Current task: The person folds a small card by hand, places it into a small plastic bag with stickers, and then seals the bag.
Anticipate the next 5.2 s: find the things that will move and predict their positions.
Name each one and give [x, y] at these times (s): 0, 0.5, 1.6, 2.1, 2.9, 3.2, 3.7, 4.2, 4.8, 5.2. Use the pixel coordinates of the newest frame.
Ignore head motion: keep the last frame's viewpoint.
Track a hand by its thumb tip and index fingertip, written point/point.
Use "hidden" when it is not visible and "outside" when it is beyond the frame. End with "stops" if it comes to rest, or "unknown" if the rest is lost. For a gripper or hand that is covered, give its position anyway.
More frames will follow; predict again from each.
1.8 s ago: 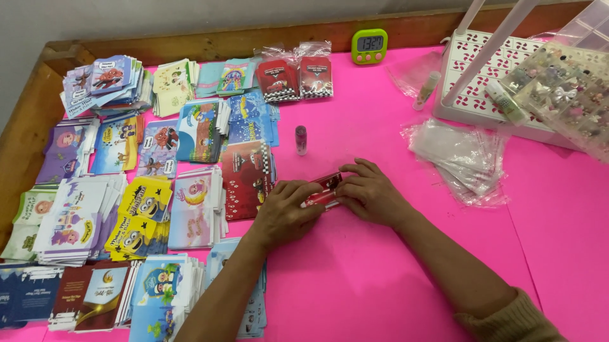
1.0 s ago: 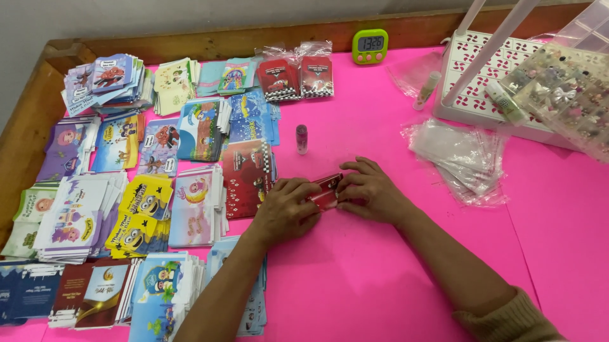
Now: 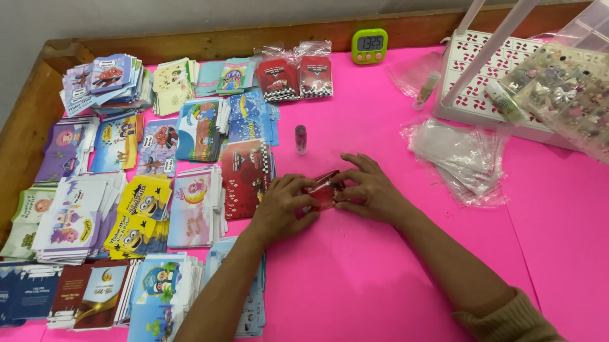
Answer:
left hand: [319, 212]/[315, 206] [318, 212]/[321, 200] [324, 208]/[322, 185] stops
right hand: [334, 205]/[336, 200] [334, 205]/[337, 201] [334, 204]/[338, 200] [346, 180]/[342, 173] [340, 172]/[336, 167] [341, 171]/[337, 167] [341, 171]/[339, 168] [333, 167]/[341, 163] [335, 168]/[340, 165] [327, 173]/[329, 174]

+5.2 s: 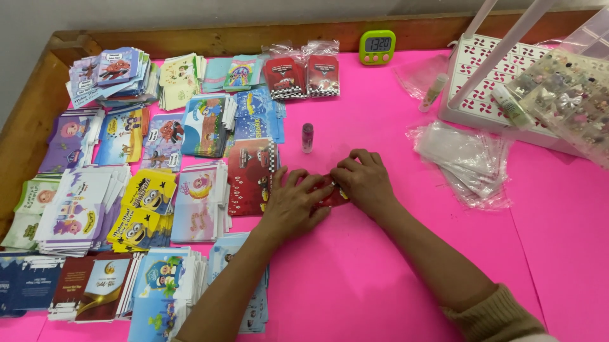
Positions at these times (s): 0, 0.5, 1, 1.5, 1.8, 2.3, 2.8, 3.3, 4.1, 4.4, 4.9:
left hand: [330, 206]/[330, 189] [330, 207]/[327, 190] [330, 207]/[329, 183] [335, 212]/[319, 187] [327, 205]/[309, 192] [315, 194]/[304, 191] [308, 192]/[303, 190] [308, 191]/[302, 191] [308, 189]/[304, 189] [301, 181]/[298, 179] [315, 186]/[307, 186]
right hand: [334, 173]/[336, 174] [338, 184]/[331, 177] [341, 185]/[331, 175] [336, 183]/[332, 176] [336, 183]/[332, 176] [330, 188]/[332, 175] [318, 204]/[333, 174] [334, 204]/[336, 177] [344, 182]/[345, 161] [342, 185]/[345, 171] [344, 191]/[347, 180]

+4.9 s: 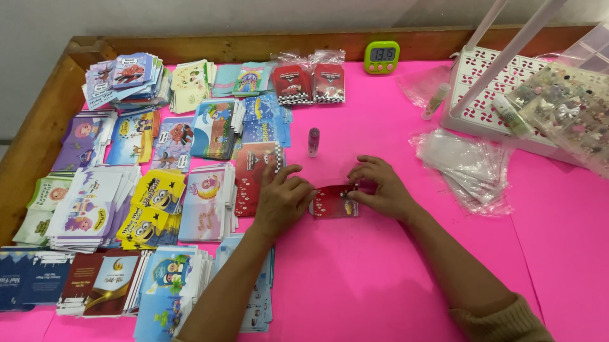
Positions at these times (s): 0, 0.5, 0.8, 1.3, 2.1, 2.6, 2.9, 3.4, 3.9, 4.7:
red Cars card envelope: [335, 201] [338, 180] [333, 178] [333, 189] [337, 180] [330, 185] stops
clear plastic bag: hidden hidden hidden hidden hidden hidden hidden [436, 154] [427, 152] [367, 165]
clear plastic bag: hidden hidden hidden hidden hidden hidden hidden [441, 156] [431, 154] [369, 161]
left hand: [319, 189]/[311, 189] [330, 206]/[335, 193] [331, 207]/[331, 187] [327, 201]/[325, 198] [320, 198]/[317, 161] [315, 193]/[318, 165] [316, 195]/[322, 193] stops
right hand: [347, 195]/[350, 184] [355, 187]/[357, 184] [354, 188]/[354, 190] [349, 189]/[346, 164] [348, 188]/[348, 169] [346, 186]/[347, 176] [382, 167]/[400, 147] [381, 166]/[403, 150] [381, 165]/[396, 149] [358, 178]/[351, 180]

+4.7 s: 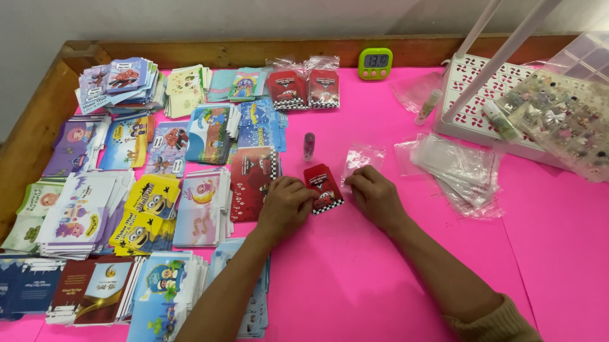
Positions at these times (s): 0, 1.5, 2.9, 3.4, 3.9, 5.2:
red Cars card envelope: [324, 188] [324, 196] [323, 194] [324, 191] [313, 191] [317, 175]
clear plastic bag: [363, 169] [338, 226] [343, 232] [341, 229] [344, 232] [342, 225]
clear plastic bag: [364, 165] [357, 177] stops
left hand: [310, 198]/[317, 196] [326, 204]/[315, 205] [325, 209]/[314, 207] [321, 202]/[316, 201] [307, 193]/[303, 200] [315, 200]/[309, 174]
right hand: [353, 182]/[347, 183] [332, 200]/[330, 196] [328, 209]/[326, 199] [335, 201]/[333, 200] [337, 197]/[336, 199] [335, 198]/[338, 195]

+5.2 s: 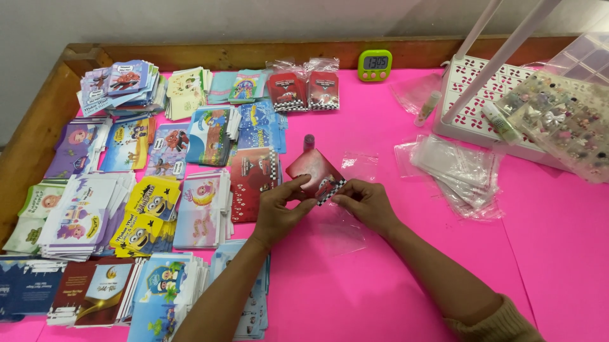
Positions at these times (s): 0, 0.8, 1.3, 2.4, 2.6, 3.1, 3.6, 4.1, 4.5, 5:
red Cars card envelope: [316, 177] [314, 190] [315, 192] [330, 197] [331, 201] [339, 211] [340, 214] [340, 218] [339, 223] [339, 225]
left hand: [314, 202]/[307, 176] [310, 203]/[303, 165] [306, 202]/[305, 166] [307, 188]/[313, 179] [311, 192]/[317, 183] [324, 207]/[325, 190] [322, 206]/[324, 193] [322, 202]/[322, 198] [325, 206]/[323, 200] [326, 210]/[326, 201]
right hand: [334, 200]/[337, 197] [334, 199]/[335, 191] [334, 197]/[334, 191] [335, 198]/[336, 179] [336, 199]/[337, 180] [335, 199]/[337, 180] [336, 199]/[336, 186] [335, 200]/[335, 189] [337, 203]/[339, 196] [336, 201]/[338, 195]

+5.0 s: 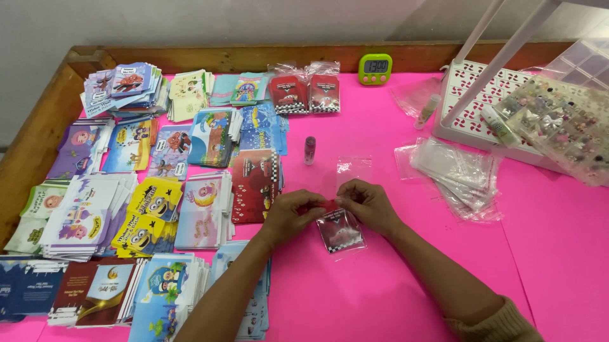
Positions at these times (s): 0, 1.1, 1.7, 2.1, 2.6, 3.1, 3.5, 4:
red Cars card envelope: [339, 226] [337, 213] [339, 216] [339, 215] [354, 202] [357, 188] [359, 146] [339, 113]
clear plastic bag: [340, 226] [335, 210] [335, 210] [337, 211] [352, 197] [357, 183] [360, 142] [340, 109]
left hand: [325, 211]/[326, 202] [321, 202]/[322, 193] [319, 202]/[322, 195] [321, 205]/[323, 194] [337, 220]/[335, 202] [343, 233]/[340, 208] stops
right hand: [336, 202]/[338, 197] [332, 204]/[329, 189] [336, 202]/[331, 189] [335, 201]/[331, 196] [363, 189]/[357, 188] [367, 175]/[359, 177] [368, 155]/[368, 142] [345, 119]/[351, 116]

